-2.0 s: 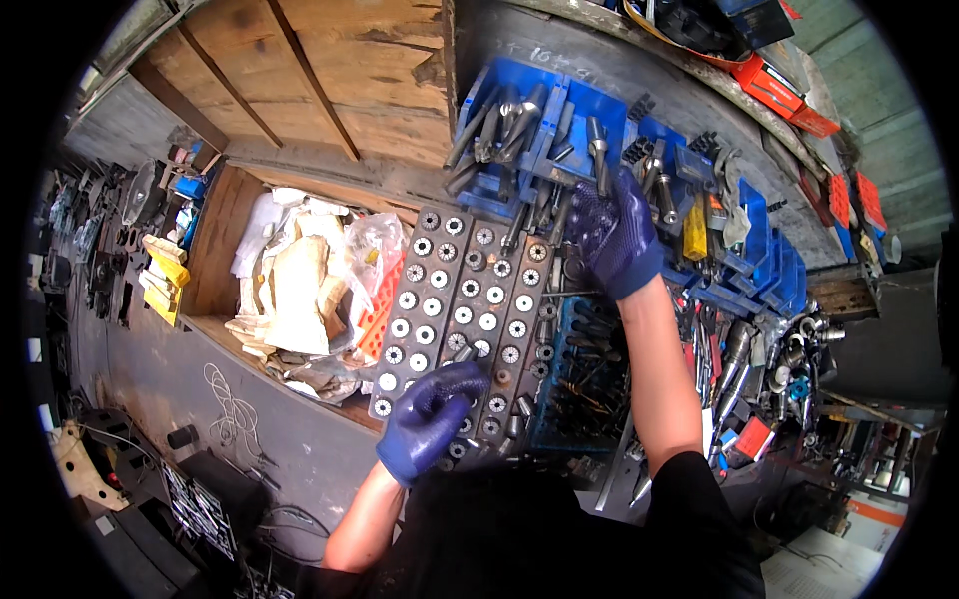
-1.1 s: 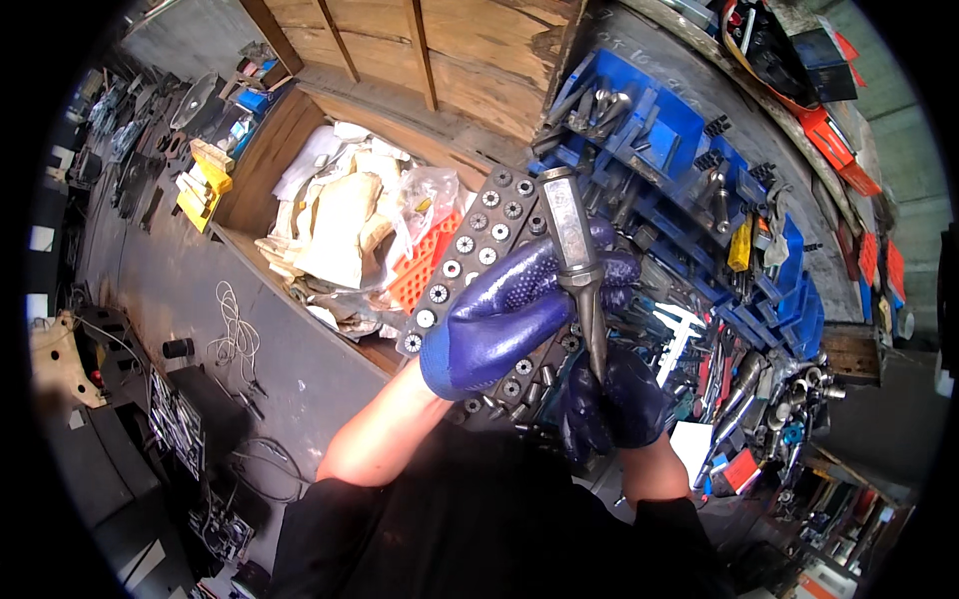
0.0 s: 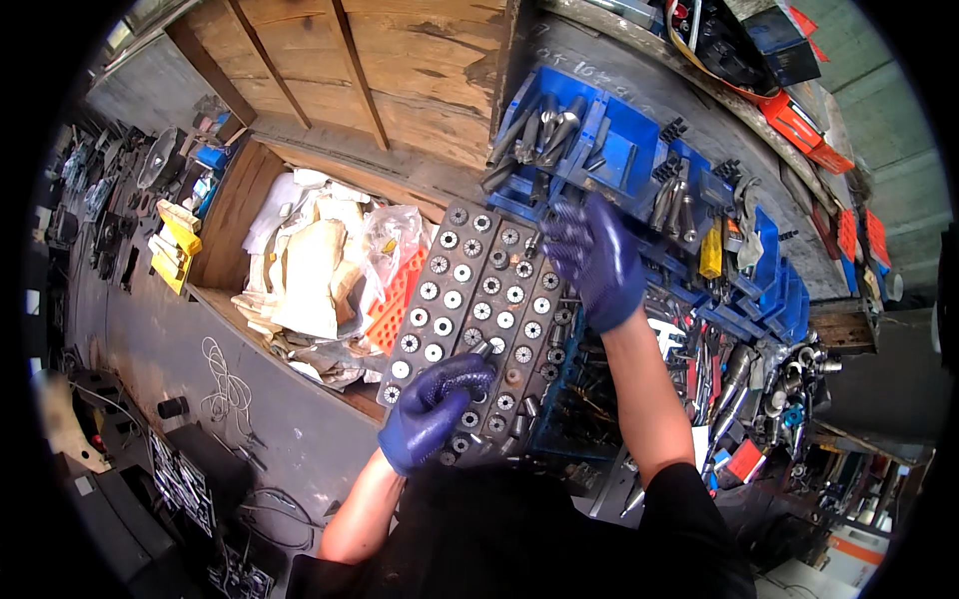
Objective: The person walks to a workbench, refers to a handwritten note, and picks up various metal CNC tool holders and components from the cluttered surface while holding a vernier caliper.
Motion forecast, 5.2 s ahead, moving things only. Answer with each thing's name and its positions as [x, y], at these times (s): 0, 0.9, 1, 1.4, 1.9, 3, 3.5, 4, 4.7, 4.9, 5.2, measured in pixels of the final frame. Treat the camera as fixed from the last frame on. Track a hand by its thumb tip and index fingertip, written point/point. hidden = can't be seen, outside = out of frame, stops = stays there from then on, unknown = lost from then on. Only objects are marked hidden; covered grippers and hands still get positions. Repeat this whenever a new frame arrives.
steel milling cutter with collar: [565, 127] [630, 156] [624, 159] [621, 162] [621, 162] [621, 162] hidden hidden hidden hidden hidden
steel indexable end mill: [547, 123] [547, 123] [547, 123] [547, 123] [564, 131] [445, 509] [455, 518] [485, 520] [483, 520] [461, 517] [420, 518]
left hand: [463, 399]/[477, 368] [476, 401]/[490, 373] [476, 400]/[489, 367] [475, 399]/[488, 364] [459, 403]/[470, 366] [353, 507]/[390, 412] [390, 506]/[435, 428] [448, 461]/[493, 460] [507, 500]/[520, 470] [516, 504]/[536, 488] [500, 518]/[524, 501]
right hand: [602, 190]/[556, 209] [622, 192]/[596, 204] [625, 185]/[597, 198] [570, 144]/[545, 167] [577, 179]/[560, 182] [532, 523]/[531, 531] [516, 543]/[533, 540] [487, 549]/[496, 539] [469, 548]/[473, 539] [456, 546]/[455, 535] [431, 554]/[419, 532]

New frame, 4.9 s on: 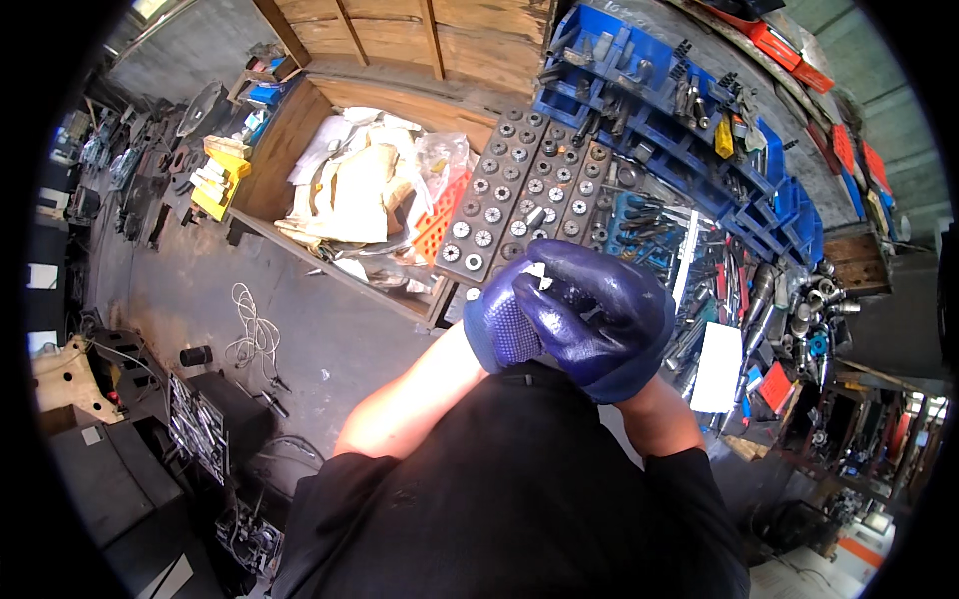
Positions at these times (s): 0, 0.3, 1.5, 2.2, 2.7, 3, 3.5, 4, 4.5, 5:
steel indexable end mill: [539, 277] [499, 275] [530, 242] [509, 295] [507, 318] [503, 320] [493, 324] [486, 334] [507, 358] [558, 402]
left hand: [583, 308]/[601, 291] [569, 320]/[592, 297] [486, 264]/[527, 262] [533, 331]/[551, 277] [538, 342]/[555, 290] [532, 344]/[557, 299] [523, 331]/[542, 299] [530, 339]/[552, 307] [485, 321]/[499, 331] [543, 373]/[536, 391]
right hand: [537, 302]/[544, 255] [508, 316]/[504, 262] [495, 254]/[514, 216] [560, 256]/[567, 182] [526, 271]/[501, 232] [525, 277]/[496, 243] [509, 284]/[480, 231] [491, 286]/[472, 239] [534, 291]/[526, 287] [604, 379]/[598, 363]

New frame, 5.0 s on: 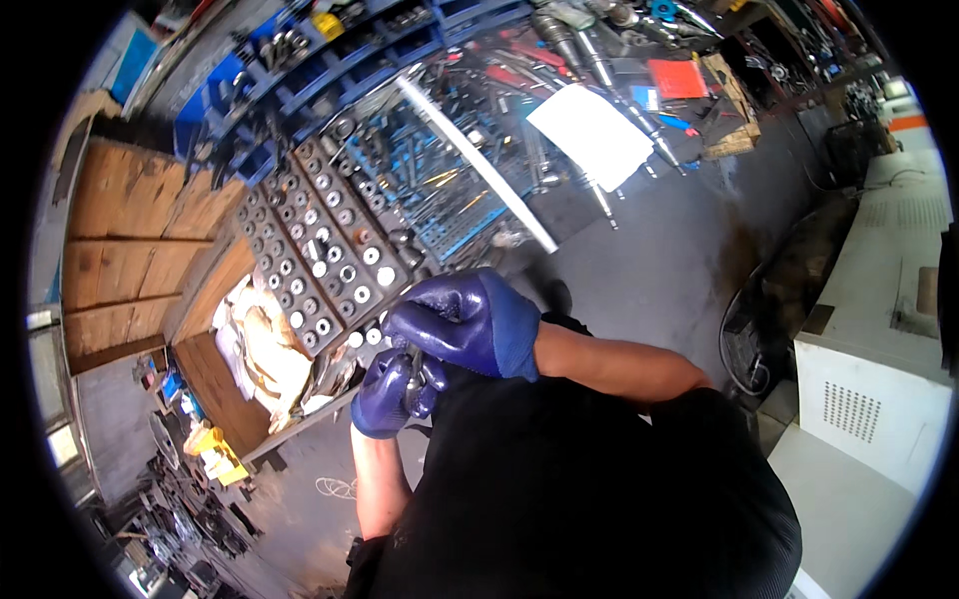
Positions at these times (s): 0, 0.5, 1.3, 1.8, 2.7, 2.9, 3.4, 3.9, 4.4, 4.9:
steel indexable end mill: [415, 374] [591, 312] [514, 340] [523, 341] [557, 315] [534, 316] [516, 316] [525, 299] [561, 281] [557, 280]
left hand: [390, 364]/[431, 365] [588, 324]/[598, 327] [516, 359]/[531, 356] [525, 359]/[542, 356] [563, 337]/[574, 335] [538, 334]/[552, 335] [515, 329]/[536, 332] [503, 279]/[544, 286] [556, 279]/[583, 279] [555, 279]/[581, 278]
right hand: [402, 329]/[394, 318] [578, 231]/[564, 224] [581, 196]/[570, 182] [574, 200]/[560, 175] [557, 187]/[558, 179] [555, 182]/[555, 165] [573, 219]/[563, 197] [601, 225]/[592, 210] [625, 246]/[607, 229] [624, 246]/[606, 233]

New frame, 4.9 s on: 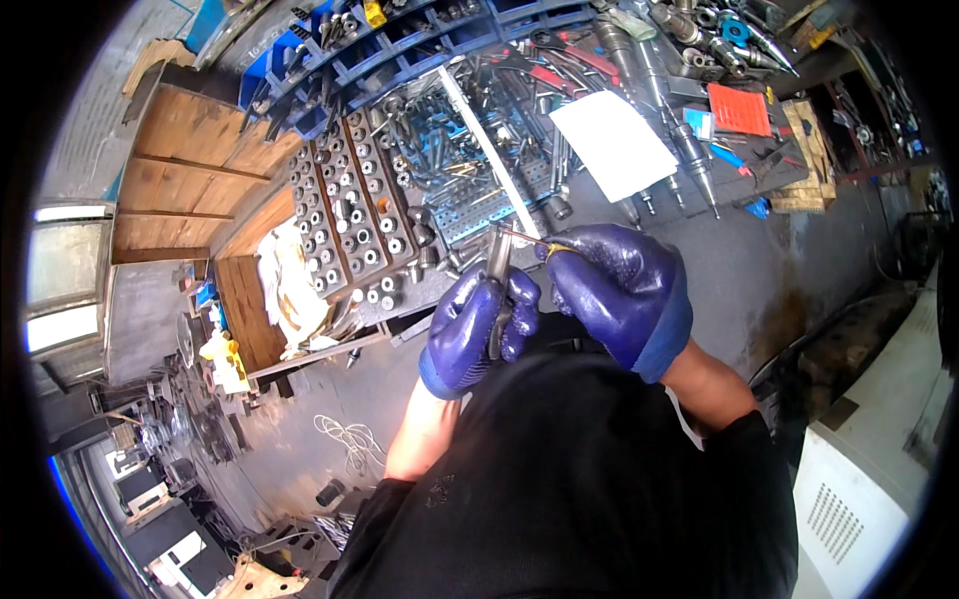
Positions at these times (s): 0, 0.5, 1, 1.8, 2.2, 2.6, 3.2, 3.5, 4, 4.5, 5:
steel indexable end mill: [496, 285] [477, 275] [501, 251] [677, 208] [683, 202] [716, 171] [755, 171] [777, 166] [838, 178] [841, 170] [837, 161]
small yellow-handled torx key: [545, 244] [563, 253] hidden hidden hidden hidden hidden hidden hidden hidden hidden
left hand: [488, 282]/[528, 290] [473, 286]/[495, 291] [491, 256]/[512, 270] [677, 201]/[682, 227] [693, 200]/[691, 225] [715, 176]/[721, 196] [754, 205]/[750, 193] [771, 208]/[768, 195] [835, 205]/[816, 199] [842, 189]/[827, 183] [816, 134]/[811, 137]
right hand: [562, 266]/[549, 250] [572, 265]/[562, 256] [583, 221]/[589, 216] [744, 181]/[745, 161] [741, 180]/[737, 163] [750, 176]/[738, 158] [783, 149]/[766, 142] [804, 147]/[789, 140] [861, 162]/[840, 156] [843, 176]/[829, 159] [833, 155]/[828, 148]

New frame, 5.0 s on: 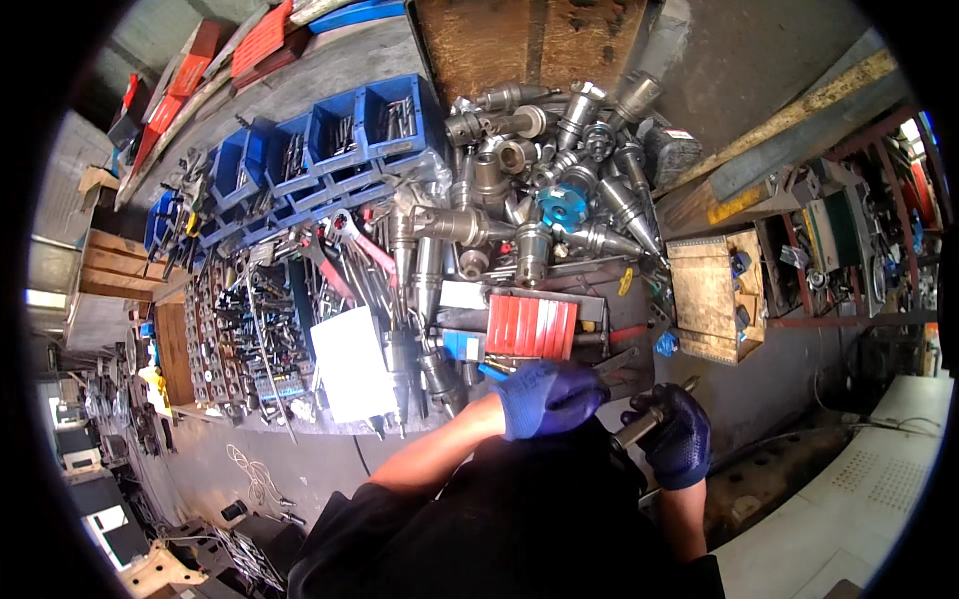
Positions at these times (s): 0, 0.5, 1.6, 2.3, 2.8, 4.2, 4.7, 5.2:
steel indexable end mill: [652, 418] [642, 401] [666, 406] [658, 415] [647, 416] [642, 413] [682, 411] [695, 429]
left hand: [591, 407]/[594, 400] [621, 410]/[622, 390] [629, 426]/[642, 393] [616, 406]/[608, 393] [636, 437]/[639, 420] [621, 428]/[618, 414] [636, 323]/[637, 302] [635, 223]/[598, 179]
right hand: [647, 412]/[651, 394] [645, 406]/[646, 380] [728, 397]/[693, 429] [738, 396]/[697, 435] [724, 395]/[687, 434] [734, 370]/[696, 419] [745, 389]/[710, 415] [756, 402]/[726, 423]

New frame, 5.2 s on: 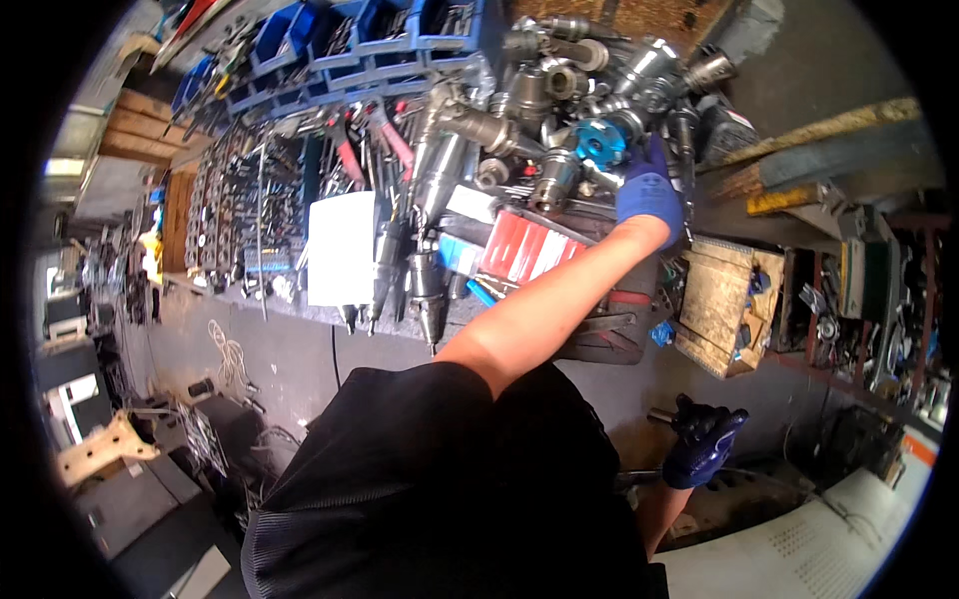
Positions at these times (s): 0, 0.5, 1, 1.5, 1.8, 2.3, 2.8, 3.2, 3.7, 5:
steel indexable end mill: [670, 419] [673, 417] [676, 447] [669, 413] [654, 405] [632, 395] [629, 389] [635, 387] [640, 382] [610, 332]
steel CNC tool holder: hidden hidden hidden [593, 208] [434, 219] [446, 204] [460, 220] [453, 218] stops
red and clear plastic tool case pack: [529, 252] [529, 252] [529, 252] [529, 252] [529, 252] [529, 252] [529, 252] [539, 256] [516, 193] [287, 99]
left hand: [669, 187]/[643, 131] [674, 168]/[659, 140] [673, 163]/[651, 126] [602, 251]/[567, 176] [466, 236]/[419, 197] [467, 228]/[426, 180] [471, 234]/[444, 194] [514, 266]/[546, 241] [465, 220]/[473, 187] [333, 141]/[295, 126]
right hand: [740, 415]/[703, 425] [747, 406]/[711, 426] [750, 442]/[717, 456] [743, 399]/[712, 418] [729, 385]/[696, 408] [711, 374]/[676, 402] [704, 370]/[670, 395] [708, 369]/[673, 397] [709, 357]/[675, 383] [606, 326]/[602, 313]

